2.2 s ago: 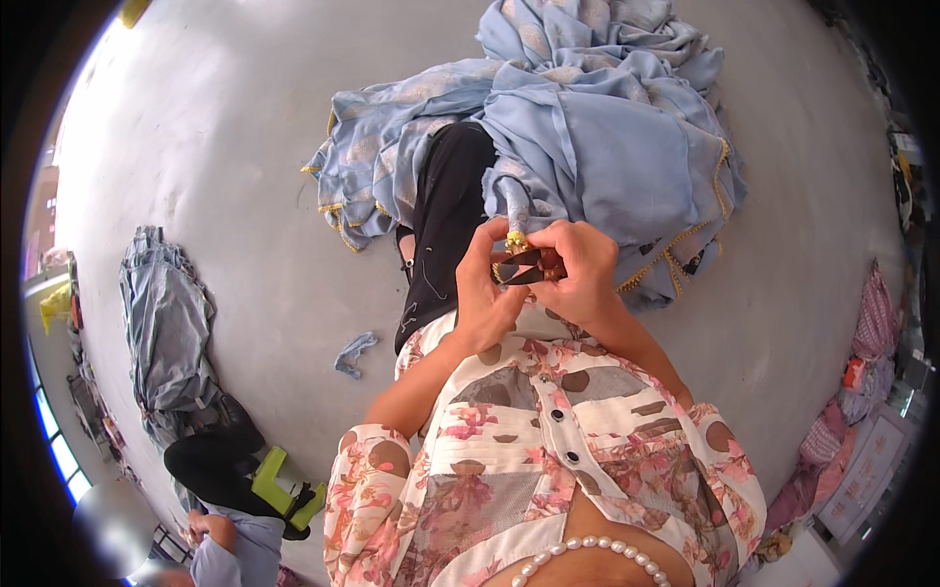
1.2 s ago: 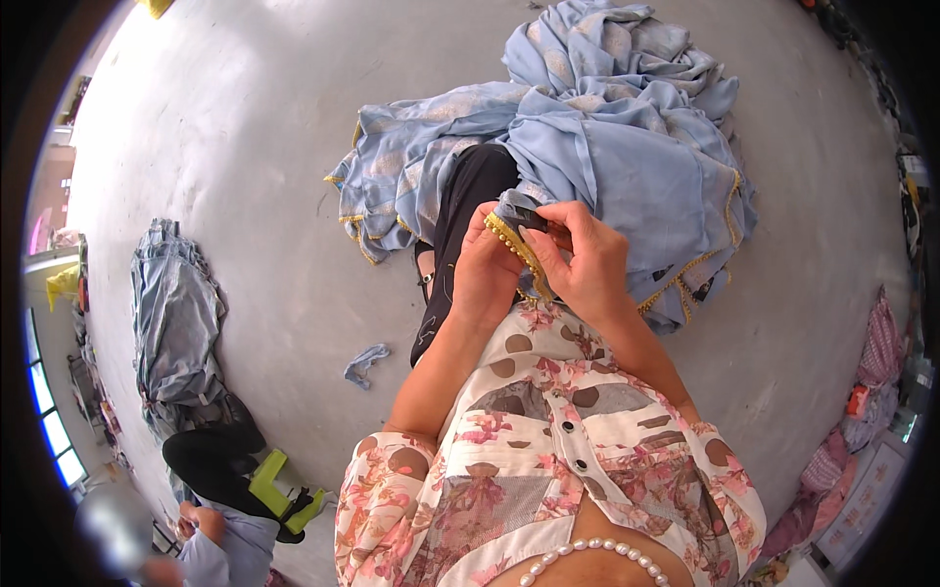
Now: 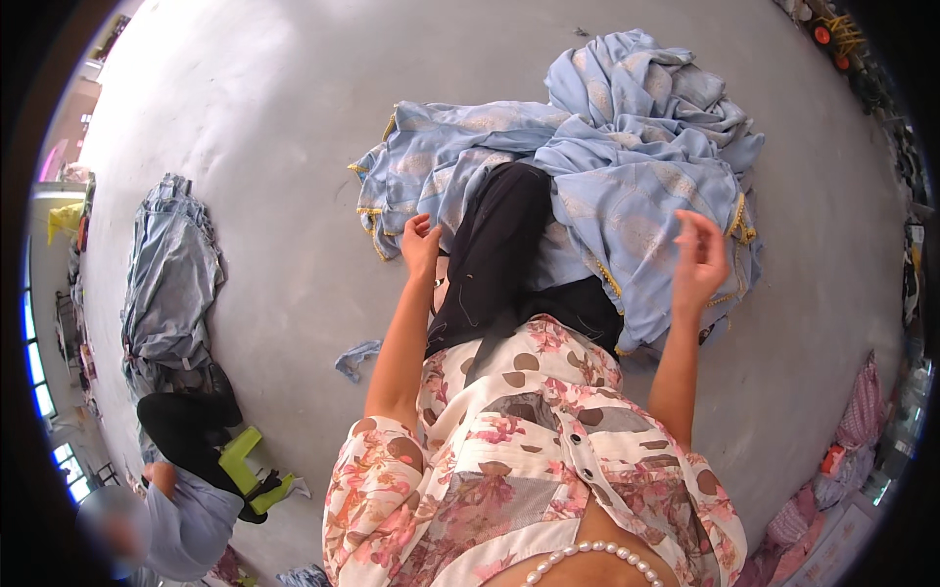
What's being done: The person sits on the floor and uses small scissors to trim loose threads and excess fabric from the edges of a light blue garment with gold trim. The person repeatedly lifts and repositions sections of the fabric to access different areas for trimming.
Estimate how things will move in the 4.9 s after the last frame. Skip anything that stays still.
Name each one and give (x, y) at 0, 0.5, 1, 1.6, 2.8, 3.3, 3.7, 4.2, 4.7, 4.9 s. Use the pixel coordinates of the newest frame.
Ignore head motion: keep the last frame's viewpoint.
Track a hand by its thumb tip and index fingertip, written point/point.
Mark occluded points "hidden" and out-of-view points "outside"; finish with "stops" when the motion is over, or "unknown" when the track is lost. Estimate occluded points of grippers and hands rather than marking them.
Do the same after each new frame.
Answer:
small dark thread scissors: hidden (642, 276) (629, 300) (694, 259) (655, 218) (689, 249) (603, 258) (616, 252) (624, 257) (606, 249)
light blue garment with gold trim: (448, 154) (438, 136) (440, 133) (547, 162) (604, 205) (614, 208) (585, 198) (586, 186) (598, 185) (597, 182)
left hand: (439, 226)/(425, 216) (447, 182)/(429, 170) (392, 176)/(395, 180) (654, 349)/(639, 355) (582, 291)/(581, 241) (552, 254)/(555, 240) (552, 257)/(554, 241) (532, 232)/(537, 216) (558, 238)/(551, 228) (564, 239)/(561, 223)
right hand: (689, 229)/(691, 218) (626, 270)/(628, 265) (613, 295)/(615, 286) (675, 253)/(663, 263) (640, 209)/(630, 227) (639, 244)/(653, 225) (573, 254)/(576, 248) (593, 245)/(601, 246) (581, 261)/(598, 238) (585, 238)/(596, 235)

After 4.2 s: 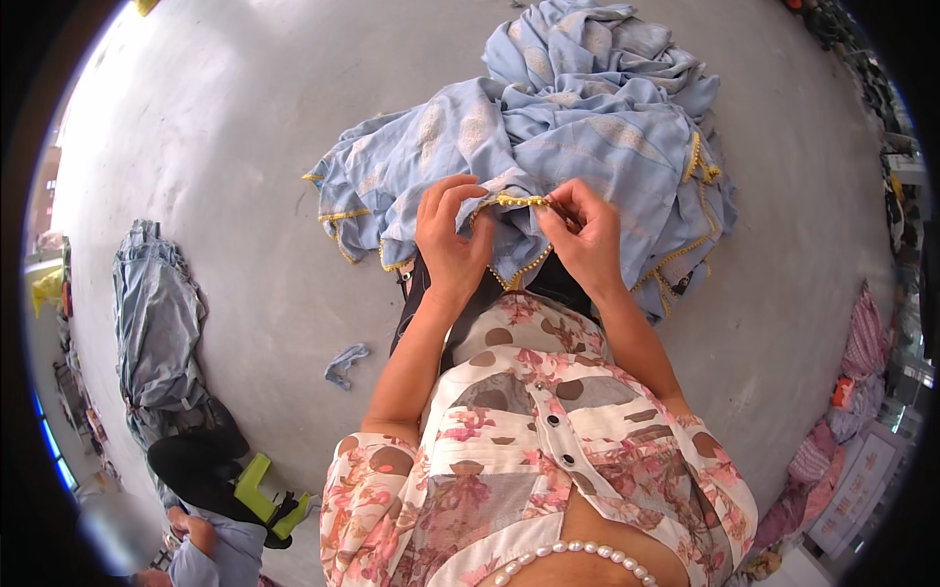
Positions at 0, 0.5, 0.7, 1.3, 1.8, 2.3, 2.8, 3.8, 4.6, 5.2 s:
small dark thread scissors: (564, 214) (570, 217) (551, 213) (551, 215) (548, 220) (545, 219) (555, 216) (657, 198) (745, 185) (580, 259)
light blue garment with gold trim: (485, 150) (489, 150) (488, 148) (487, 148) (491, 151) (492, 150) (490, 149) (462, 171) (527, 183) (506, 183)
left hand: (476, 210)/(476, 192) (501, 211)/(491, 202) (507, 210)/(501, 195) (493, 213)/(501, 200) (511, 220)/(519, 208) (507, 222)/(517, 207) (484, 206)/(496, 189) (433, 218)/(433, 208) (480, 290)/(480, 265) (546, 309)/(537, 290)
right hand: (538, 211)/(548, 211) (525, 229)/(539, 203) (527, 206)/(538, 200) (543, 220)/(553, 208) (540, 221)/(554, 217) (538, 223)/(553, 220) (539, 223)/(551, 208) (636, 197)/(634, 201) (732, 181)/(731, 167) (554, 258)/(565, 240)

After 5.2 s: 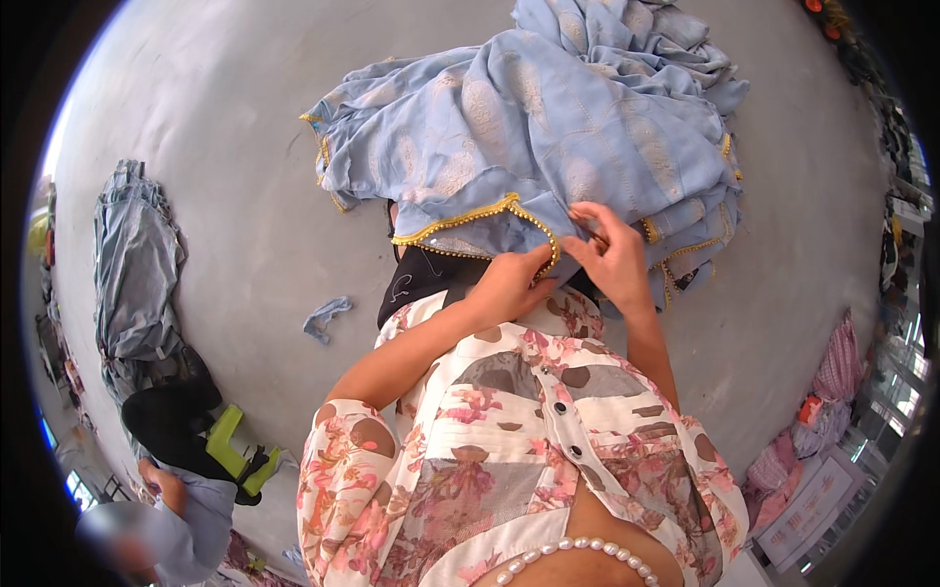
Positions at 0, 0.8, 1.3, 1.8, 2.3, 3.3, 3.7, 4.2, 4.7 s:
small dark thread scissors: (596, 239) (581, 157) (612, 125) (570, 125) (562, 176) (548, 182) (573, 171) (583, 223) (604, 243)
light blue garment with gold trim: (529, 147) (520, 141) (527, 124) (545, 117) (549, 120) (555, 124) (545, 120) (530, 134) (530, 137)
left hand: (553, 285)/(545, 264) (412, 203)/(403, 176) (460, 235)/(475, 212) (531, 195)/(522, 171) (505, 173)/(520, 176) (505, 190)/(516, 180) (503, 194)/(513, 181) (402, 173)/(395, 163) (405, 199)/(404, 201)
right hand: (571, 234)/(583, 217) (562, 164)/(565, 173) (593, 129)/(589, 140) (539, 126)/(543, 138) (546, 175)/(554, 164) (534, 189)/(555, 176) (544, 184)/(554, 160) (580, 211)/(577, 202) (608, 235)/(602, 225)

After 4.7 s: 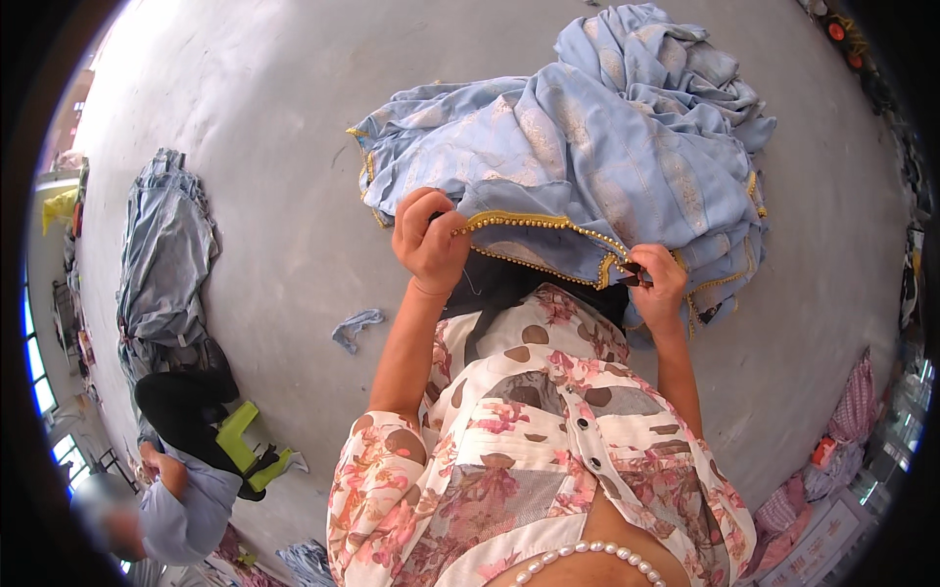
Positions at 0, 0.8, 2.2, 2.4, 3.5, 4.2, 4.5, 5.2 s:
small dark thread scissors: (634, 273) (784, 271) (632, 187) (621, 201) (609, 189) (591, 212) (611, 196) (550, 193)
light blue garment with gold trim: (573, 169) (602, 170) (686, 173) (666, 186) (666, 175) (664, 177) (664, 168) (649, 174)
left hand: (453, 217)/(455, 218) (506, 222)/(496, 201) (550, 179)/(522, 136) (542, 171)/(540, 147) (556, 196)/(562, 189) (559, 213)/(561, 208) (525, 206)/(527, 197) (443, 204)/(446, 199)
right hand: (638, 266)/(633, 255) (779, 251)/(772, 257) (611, 187)/(601, 177) (599, 199)/(593, 189) (605, 197)/(613, 190) (582, 211)/(595, 207) (603, 202)/(608, 181) (536, 194)/(545, 188)

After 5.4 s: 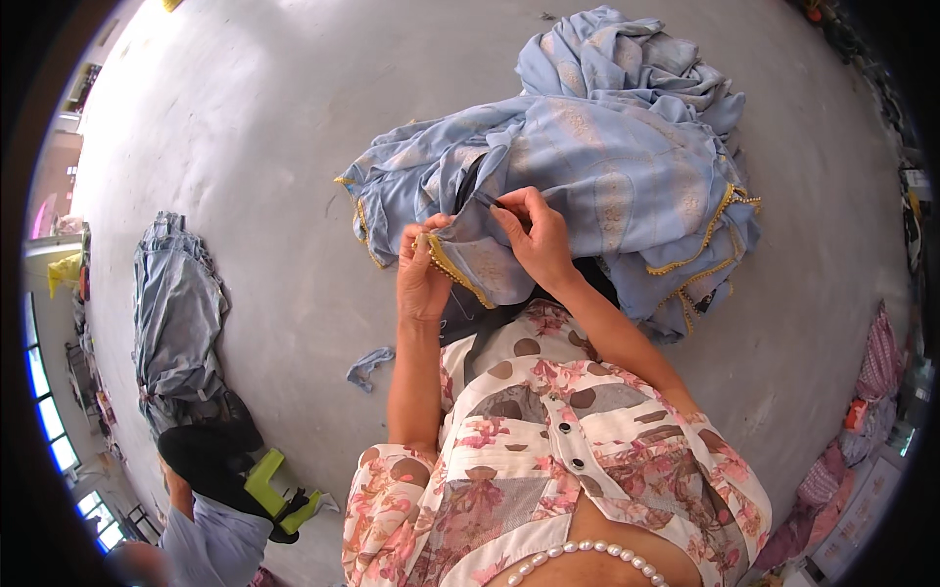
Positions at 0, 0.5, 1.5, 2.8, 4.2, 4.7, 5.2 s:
small dark thread scissors: (508, 210) (552, 154) (542, 115) (547, 227) hidden hidden hidden
light blue garment with gold trim: (599, 176) (605, 172) (612, 156) (603, 168) (610, 146) (613, 163) (634, 135)
left hand: (419, 239)/(422, 236) (489, 275)/(488, 267) (530, 138)/(524, 123) (446, 179)/(443, 181) (421, 242)/(419, 237) (554, 229)/(533, 187) (570, 131)/(565, 127)
right hand: (497, 210)/(503, 205) (548, 156)/(560, 162) (530, 124)/(536, 132) (517, 257)/(537, 198) (609, 144)/(622, 118) (618, 171)/(636, 148) (626, 149)/(639, 131)

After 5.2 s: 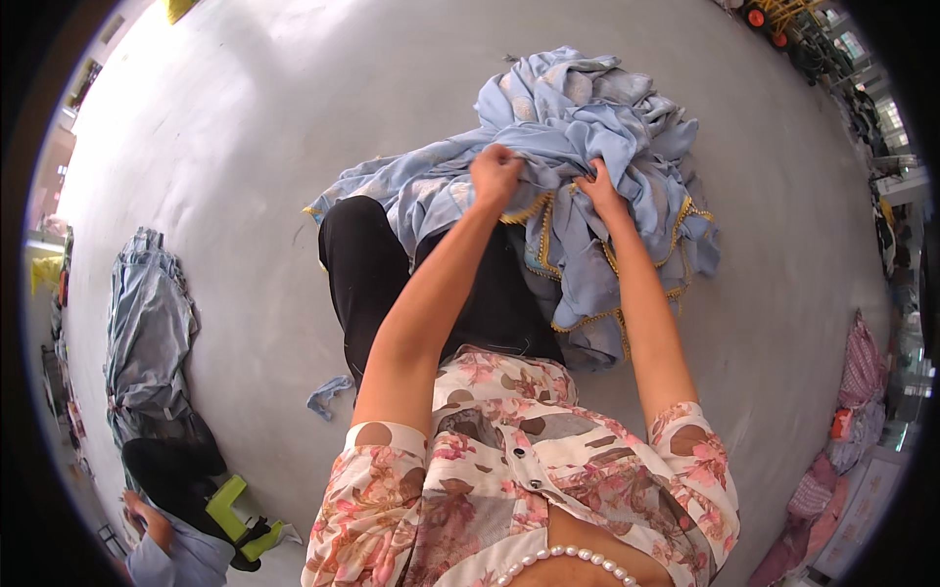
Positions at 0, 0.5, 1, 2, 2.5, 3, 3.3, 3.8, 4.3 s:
small dark thread scissors: hidden (625, 302) (645, 306) (456, 189) (534, 178) (571, 235) (541, 244) (512, 213) (499, 214)
light blue garment with gold trim: (580, 164) (629, 246) (650, 240) (639, 231) stops
light blue garment with gold trim: (419, 183) (419, 183) (419, 183) (419, 183) (410, 188) (452, 186) (454, 186) (448, 185) (440, 184)
left hand: (514, 161)/(510, 158) (588, 332)/(592, 321) (493, 260)/(493, 254) (453, 275)/(455, 275) (502, 234)/(515, 243) (525, 227)/(538, 238) (523, 222)/(528, 226) (502, 224)/(499, 218) (502, 225)/(501, 219)
right hand: (571, 178)/(584, 161) (610, 300)/(611, 297) (628, 301)/(631, 299) (452, 202)/(457, 192) (531, 186)/(534, 175) (560, 241)/(564, 231) (551, 243)/(547, 232) (514, 215)/(527, 213) (502, 214)/(516, 212)

